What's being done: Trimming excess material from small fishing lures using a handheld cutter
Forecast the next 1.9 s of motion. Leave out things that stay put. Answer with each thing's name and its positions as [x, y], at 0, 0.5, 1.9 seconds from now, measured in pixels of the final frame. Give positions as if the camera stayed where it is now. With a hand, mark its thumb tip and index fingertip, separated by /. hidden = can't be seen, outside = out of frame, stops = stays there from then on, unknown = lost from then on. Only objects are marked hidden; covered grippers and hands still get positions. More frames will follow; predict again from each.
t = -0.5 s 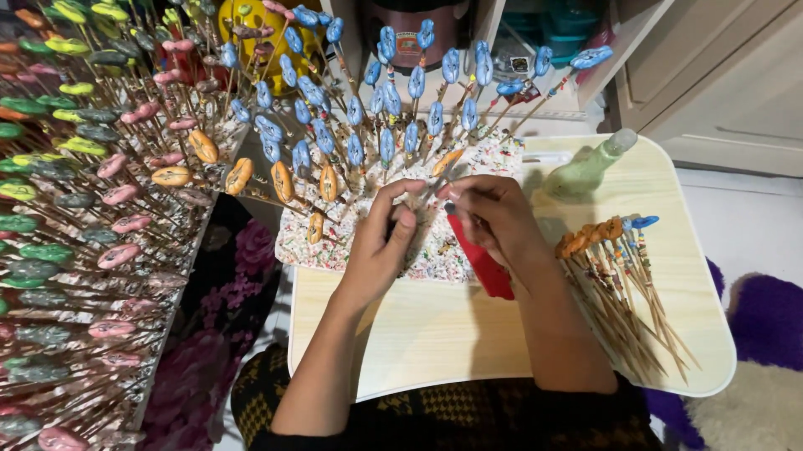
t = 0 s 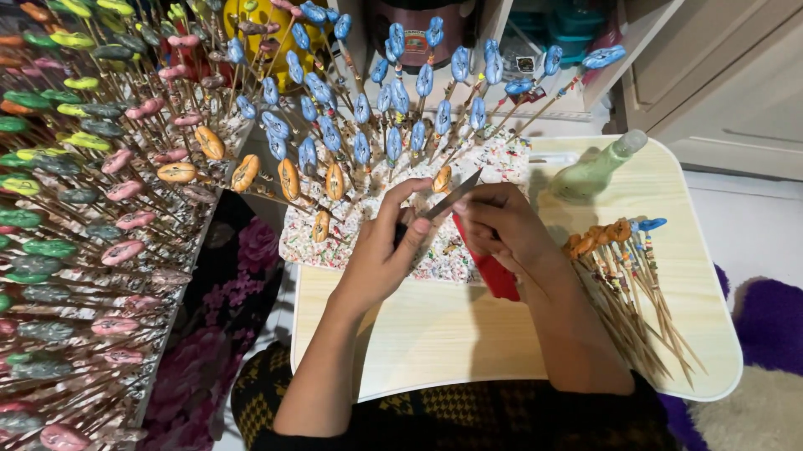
orange fishing lure on a stick: [442, 179] [443, 187] [436, 195]
right hand: [462, 208]/[460, 205] [462, 212]/[457, 213] [458, 224]/[441, 224]

